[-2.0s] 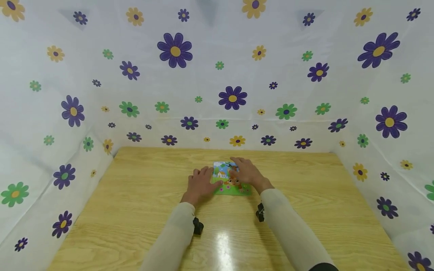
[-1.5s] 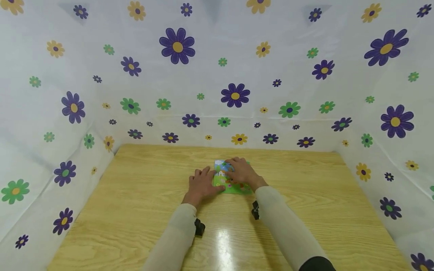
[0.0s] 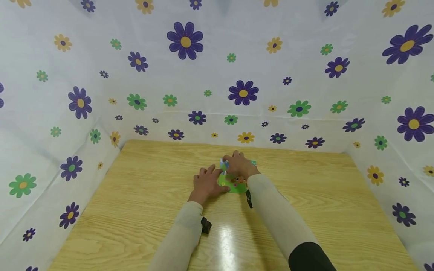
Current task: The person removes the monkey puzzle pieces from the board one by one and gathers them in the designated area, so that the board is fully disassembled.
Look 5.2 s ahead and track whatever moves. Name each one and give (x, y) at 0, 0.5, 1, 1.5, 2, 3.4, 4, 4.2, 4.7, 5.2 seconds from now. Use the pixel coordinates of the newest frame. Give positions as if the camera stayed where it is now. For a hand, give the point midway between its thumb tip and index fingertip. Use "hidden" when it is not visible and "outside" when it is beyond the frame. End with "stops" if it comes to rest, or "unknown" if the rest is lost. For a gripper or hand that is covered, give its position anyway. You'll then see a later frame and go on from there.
sky and cloud corner puzzle piece: (224, 163) (223, 164) (223, 164) (224, 164) (225, 163) (236, 180) (237, 192) (238, 196) (235, 205) (236, 204)
right hand: (225, 165) (226, 165) (226, 164) (226, 164) (226, 162) (238, 175) (238, 187) (239, 191) (236, 197) (236, 196)

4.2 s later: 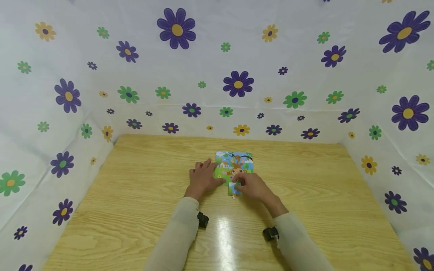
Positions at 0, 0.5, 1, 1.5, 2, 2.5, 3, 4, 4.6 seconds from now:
sky and cloud corner puzzle piece: (234, 189) (232, 197) stops
right hand: (235, 184) (232, 190) (232, 189) (232, 172) (232, 160) (230, 157) (229, 158) (233, 155) (236, 156)

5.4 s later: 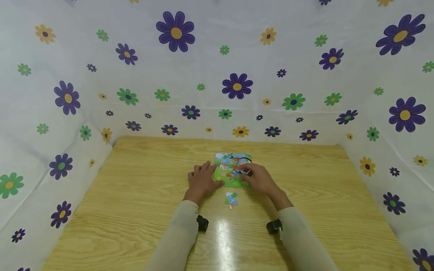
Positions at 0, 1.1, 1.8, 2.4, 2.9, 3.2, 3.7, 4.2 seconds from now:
monkey tail and branch puzzle piece: (243, 172) (245, 197) stops
right hand: (239, 173) (246, 193) (249, 173) (243, 166) (241, 164) (241, 164) (241, 163) (244, 158)

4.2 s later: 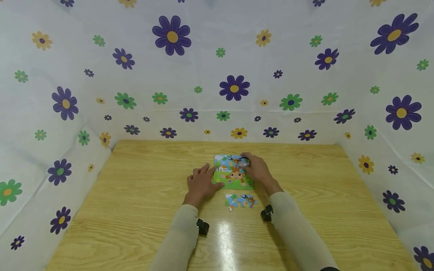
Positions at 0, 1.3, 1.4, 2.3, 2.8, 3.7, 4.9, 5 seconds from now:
branch and leaves corner puzzle piece: (243, 162) (250, 171) (252, 173) (260, 188) (264, 199) (263, 203) stops
right hand: (243, 160) (251, 172) (252, 173) (260, 186) (264, 198) (254, 181) (228, 171) (226, 170)

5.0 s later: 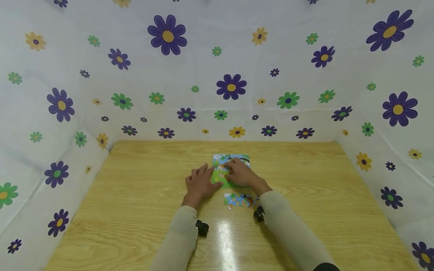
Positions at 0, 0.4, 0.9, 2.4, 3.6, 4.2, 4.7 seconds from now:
white house puzzle piece: (220, 169) (220, 169) (222, 168) (229, 174) (232, 207) (230, 216) (231, 217)
right hand: (224, 169) (223, 168) (223, 168) (232, 171) (236, 204) (233, 210) (236, 198)

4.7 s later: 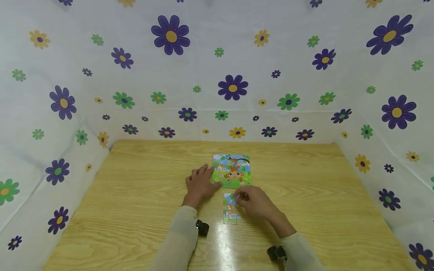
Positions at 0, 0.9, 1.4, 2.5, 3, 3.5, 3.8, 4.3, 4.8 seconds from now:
monkey face puzzle piece: (233, 171) (233, 171) (231, 171) (231, 167) (233, 170) (232, 172) (233, 173) (235, 175) (241, 185)
right hand: (236, 197) (239, 173) (233, 169) (233, 169) (233, 167) (235, 168) (234, 168) (238, 168) (242, 178)

